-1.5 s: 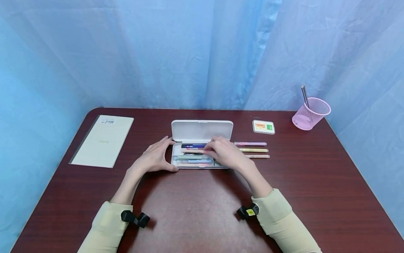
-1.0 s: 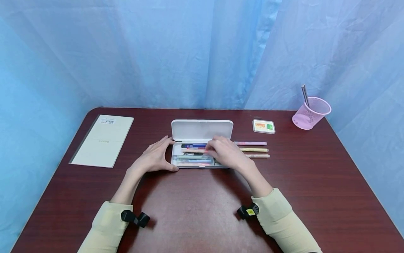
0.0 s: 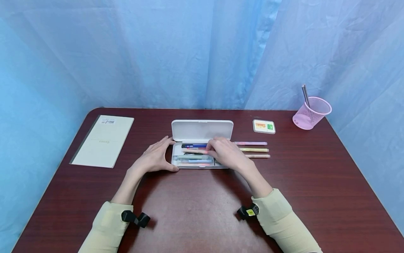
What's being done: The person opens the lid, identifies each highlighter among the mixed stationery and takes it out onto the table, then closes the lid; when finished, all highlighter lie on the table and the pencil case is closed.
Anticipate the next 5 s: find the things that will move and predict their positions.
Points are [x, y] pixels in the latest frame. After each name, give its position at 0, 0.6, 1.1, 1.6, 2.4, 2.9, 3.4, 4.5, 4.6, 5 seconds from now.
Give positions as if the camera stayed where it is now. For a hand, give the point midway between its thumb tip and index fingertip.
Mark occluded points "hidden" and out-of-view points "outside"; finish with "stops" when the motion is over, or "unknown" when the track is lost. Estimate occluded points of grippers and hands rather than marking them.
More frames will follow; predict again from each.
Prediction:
peach-orange highlighter: [198, 151] [199, 151] [218, 150] [248, 156] [252, 160] stops
right hand: [210, 152] [211, 152] [233, 151] [261, 156] [265, 159] stops

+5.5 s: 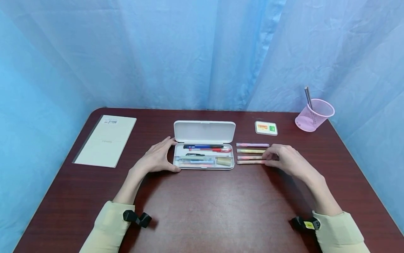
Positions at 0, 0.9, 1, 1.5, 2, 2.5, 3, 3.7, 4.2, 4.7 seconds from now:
green highlighter: [195, 158] [195, 158] [195, 158] [196, 158] [196, 158] [195, 158] [198, 157] [244, 159] [254, 165] [254, 166]
right hand: [265, 161] [209, 154] [206, 155] [204, 159] [205, 160] [206, 160] [208, 157] [253, 160] [265, 165] [265, 166]

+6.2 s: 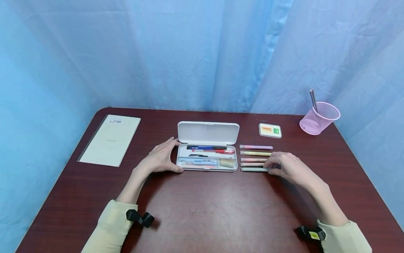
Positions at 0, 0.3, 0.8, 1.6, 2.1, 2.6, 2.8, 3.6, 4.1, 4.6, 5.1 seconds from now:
light blue highlighter: [200, 163] [200, 163] [200, 163] [200, 163] [200, 163] [200, 163] [200, 163] [200, 163] [200, 163] [207, 163] [244, 164]
right hand: [268, 170] [269, 170] [269, 170] [248, 161] [209, 159] [208, 162] [209, 163] [209, 165] [210, 165] [216, 163] [254, 165]

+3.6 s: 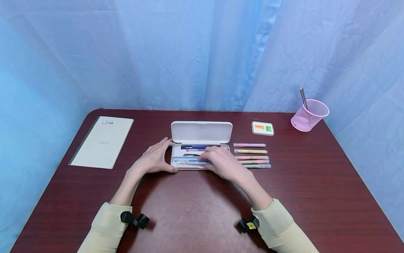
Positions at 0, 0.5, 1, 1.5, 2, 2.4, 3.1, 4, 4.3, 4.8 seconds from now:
light blue highlighter: [194, 162] [194, 163] [201, 162] [238, 162] [252, 168] [252, 170] stops
right hand: [204, 164] [204, 164] [211, 162] [247, 163] [263, 168] [264, 170] stops

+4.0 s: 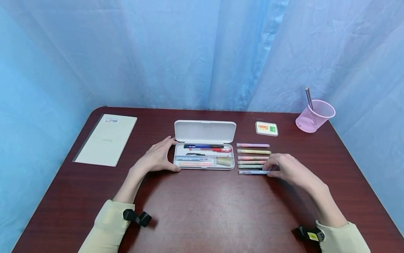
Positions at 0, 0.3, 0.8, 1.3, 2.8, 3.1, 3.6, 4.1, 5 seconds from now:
light blue highlighter: [255, 172] [255, 173] [255, 173] [256, 173] [267, 175] stops
right hand: [268, 173] [268, 173] [268, 173] [268, 173] [206, 160] [203, 162] [205, 165] stops

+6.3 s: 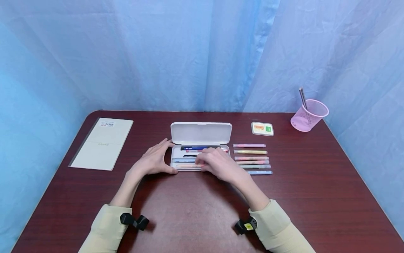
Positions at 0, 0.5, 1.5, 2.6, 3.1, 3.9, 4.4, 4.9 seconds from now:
pale pink highlighter: [193, 166] [209, 162] [251, 172] [253, 177] stops
right hand: [201, 166] [217, 162] [260, 172] [262, 177] stops

